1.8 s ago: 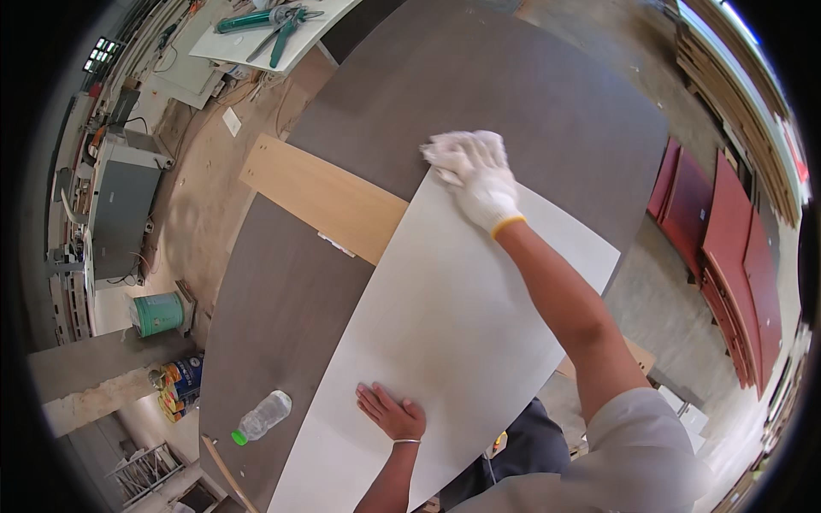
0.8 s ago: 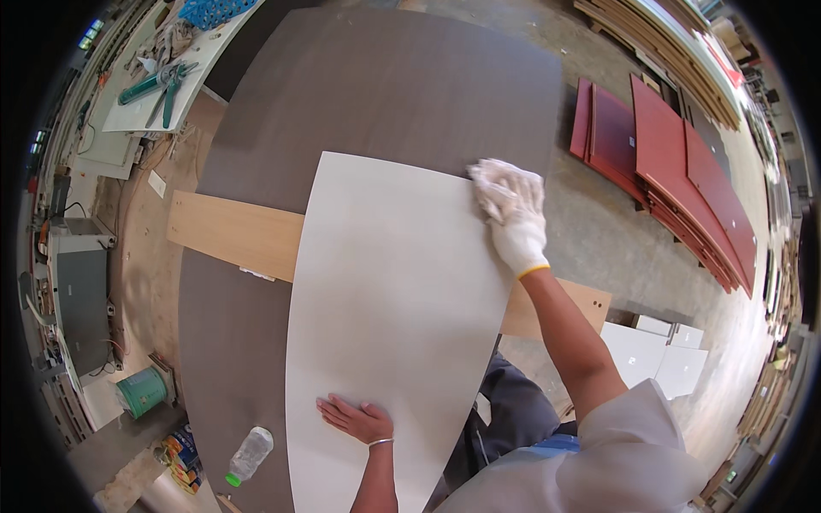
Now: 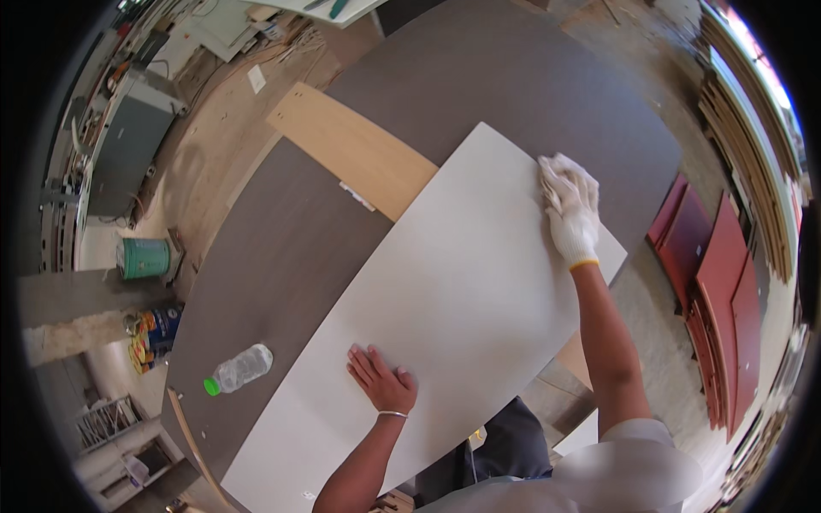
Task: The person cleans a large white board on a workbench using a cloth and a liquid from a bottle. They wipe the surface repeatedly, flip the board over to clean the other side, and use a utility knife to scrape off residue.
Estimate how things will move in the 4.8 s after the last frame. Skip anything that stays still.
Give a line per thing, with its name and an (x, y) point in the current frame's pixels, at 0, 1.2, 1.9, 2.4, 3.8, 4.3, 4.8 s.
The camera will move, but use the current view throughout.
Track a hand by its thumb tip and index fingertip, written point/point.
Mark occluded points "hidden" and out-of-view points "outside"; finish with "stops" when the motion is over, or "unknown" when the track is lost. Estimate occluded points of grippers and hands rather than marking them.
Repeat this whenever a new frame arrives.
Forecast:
white cleaning cloth: (566, 186) (283, 385) (288, 383) (244, 429) (227, 462) (242, 494) (222, 474)
clear plastic bottle with green cap: (240, 369) (240, 369) (245, 353) (214, 484) outside outside outside
left hand: (400, 367)/(371, 344) (312, 445)/(293, 435) (270, 349)/(248, 339) (234, 473)/(224, 474) outside outside outside
right hand: (552, 204)/(548, 173) (294, 396)/(274, 387) (303, 393)/(288, 379) (249, 441)/(245, 429) (238, 467)/(227, 463) (247, 496)/(243, 492) (233, 479)/(222, 473)

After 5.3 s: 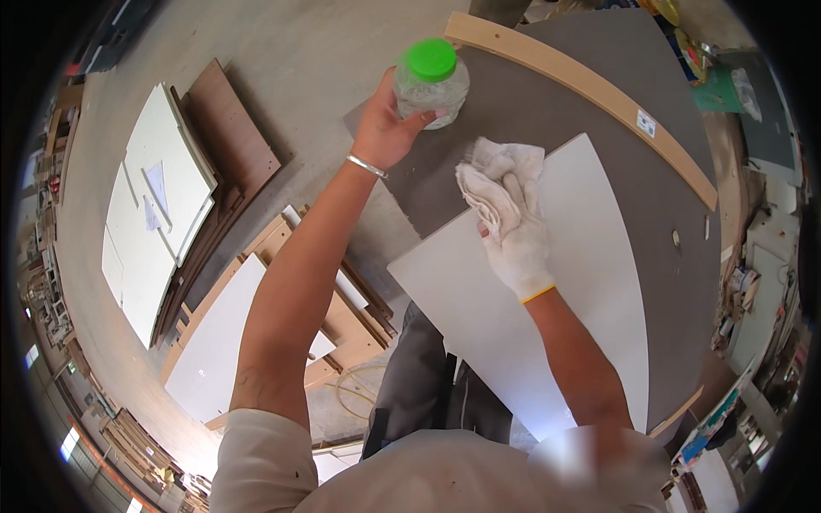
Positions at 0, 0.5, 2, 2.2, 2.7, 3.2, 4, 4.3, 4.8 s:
white cleaning cloth: (500, 180) (389, 272) (583, 133) (630, 222) (402, 255) (518, 418) (469, 385) (459, 380) (476, 349)
clear plastic bottle with green cap: (431, 85) (434, 78) (382, 69) (386, 77) (294, 255) (368, 398) (410, 403) (383, 402) (372, 361)
left hand: (443, 111)/(427, 72) (444, 104)/(428, 70) (394, 85)/(380, 69) (399, 92)/(386, 68) (320, 265)/(284, 235) (383, 402)/(362, 384) (401, 405)/(412, 405) (373, 404)/(383, 403) (382, 370)/(365, 355)
right hand: (447, 245)/(434, 215) (403, 300)/(390, 278) (559, 148)/(566, 127) (613, 241)/(624, 222) (415, 289)/(410, 259) (508, 429)/(512, 417) (488, 399)/(477, 380) (473, 396)/(458, 372) (449, 367)/(461, 345)

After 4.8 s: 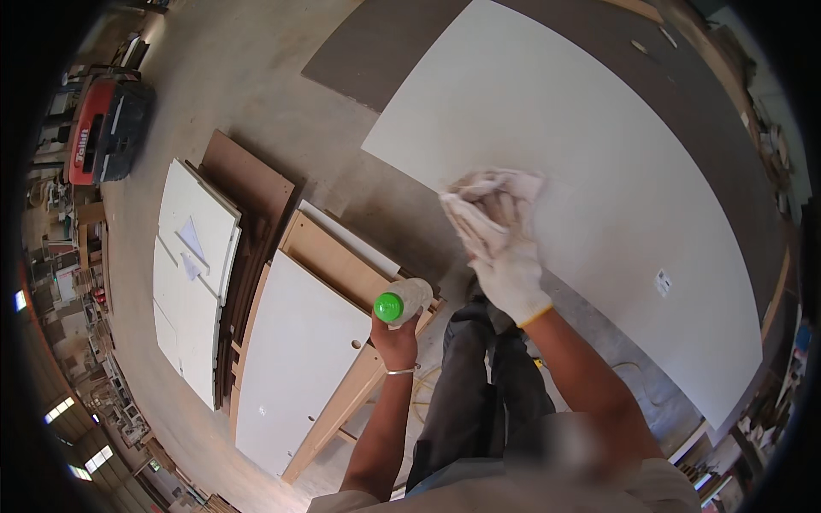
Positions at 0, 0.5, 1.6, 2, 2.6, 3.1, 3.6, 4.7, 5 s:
white cleaning cloth: (491, 208) (651, 347) (519, 249) (432, 185) (572, 289) (686, 383) (697, 401) (704, 413) (696, 402)
clear plastic bottle with green cap: (403, 301) (411, 318) (417, 340) (419, 340) (488, 340) (616, 313) (692, 337) (751, 178) (767, 240)
left hand: (417, 309)/(394, 296) (405, 328)/(383, 310) (427, 347)/(405, 334) (418, 348)/(395, 329) (441, 342)/(420, 315) (542, 286)/(523, 244) (650, 303)/(657, 269) (743, 171)/(735, 149) (719, 239)/(727, 226)
right hand: (472, 247)/(471, 209) (619, 355)/(634, 339) (510, 282)/(506, 247) (424, 227)/(428, 200) (561, 320)/(575, 292) (666, 382)/(678, 374) (684, 396)/(697, 389) (696, 416)/(705, 410) (687, 402)/(700, 396)

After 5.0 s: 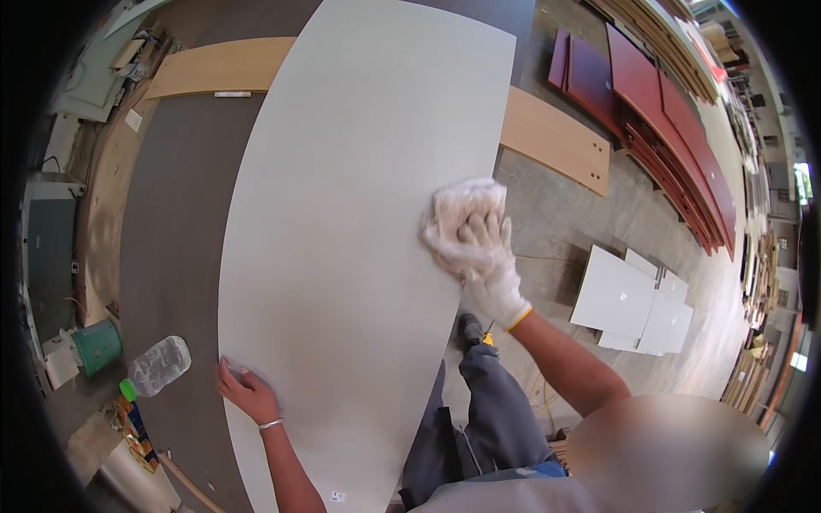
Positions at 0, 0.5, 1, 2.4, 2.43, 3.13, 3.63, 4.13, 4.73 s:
large white board: (346, 256) (346, 256) (346, 256) (346, 256) (346, 256) (359, 406) (249, 279) (352, 296) (351, 273)
white cleaning cloth: (463, 223) (432, 379) (496, 186) (571, 291) (562, 297) (575, 291) (568, 314) (585, 364) (590, 363)
left hand: (235, 367)/(214, 361) (248, 300)/(221, 291) (432, 423)/(392, 402) (414, 398)/(392, 384) (412, 394)/(391, 380) outside/(419, 504) (114, 386)/(125, 385) (223, 340)/(228, 353) (235, 360)/(242, 371)
right hand: (464, 268)/(447, 234) (437, 416)/(427, 389) (498, 218)/(484, 191) (582, 291)/(568, 280) (575, 297)/(562, 287) (586, 290)/(566, 273) (582, 310)/(568, 298) (596, 370)/(593, 352) (600, 369)/(595, 354)

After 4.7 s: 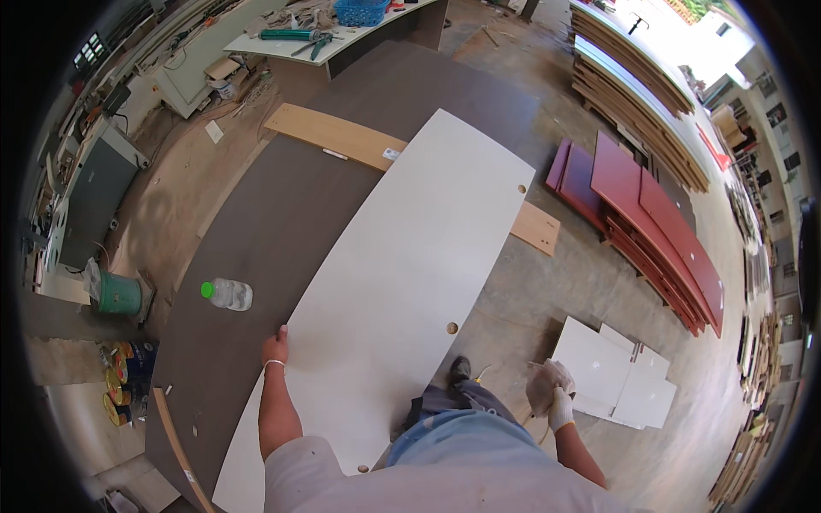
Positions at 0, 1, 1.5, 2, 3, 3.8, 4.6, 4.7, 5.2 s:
large white board: (378, 301) (409, 239) stops
white cleaning cloth: (548, 385) (549, 355) (553, 321) (506, 268) (452, 203) (451, 194) (447, 208) (427, 207) (414, 221)
left hand: (285, 325)/(281, 341) (429, 347)/(426, 324) (436, 337)/(435, 311) (471, 288)/(472, 269) (380, 207)/(365, 194) (380, 177)/(373, 163) (463, 150)/(455, 134) (484, 160)/(474, 144) (473, 153)/(462, 139)
right hand: (555, 387)/(553, 380) (557, 357)/(554, 348) (563, 321)/(558, 315) (525, 270)/(516, 266) (472, 194)/(462, 197) (466, 185)/(455, 196) (450, 205)/(444, 216) (446, 214)/(440, 221) (434, 224)/(431, 239)

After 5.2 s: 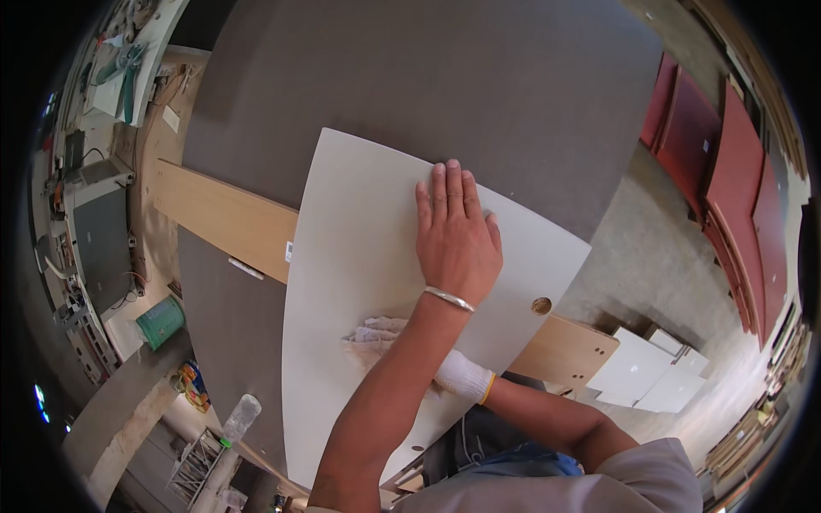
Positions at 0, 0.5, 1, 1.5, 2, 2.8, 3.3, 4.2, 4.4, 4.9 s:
white cleaning cloth: (382, 346) (399, 363) (375, 373) (364, 376) stops
small utility knife blade: (261, 449) (261, 449) (261, 449) (261, 449) (274, 449) (296, 447) (281, 450) (291, 450) (291, 438) (294, 417)
left hand: (489, 215)/(463, 172) (338, 232)/(321, 214) (301, 356)/(288, 351) (292, 416)/(283, 415) (267, 439)/(262, 439) (314, 469)/(312, 470) (324, 470)/(324, 474) stops
right hand: (411, 355)/(410, 369) (403, 393)/(408, 371) (407, 357)/(367, 331) (328, 397)/(303, 392) (318, 410)/(291, 404) (292, 467)/(292, 469) (279, 468)/(280, 464) (282, 464)/(284, 463) (282, 454)/(285, 454) (280, 433)/(284, 435)

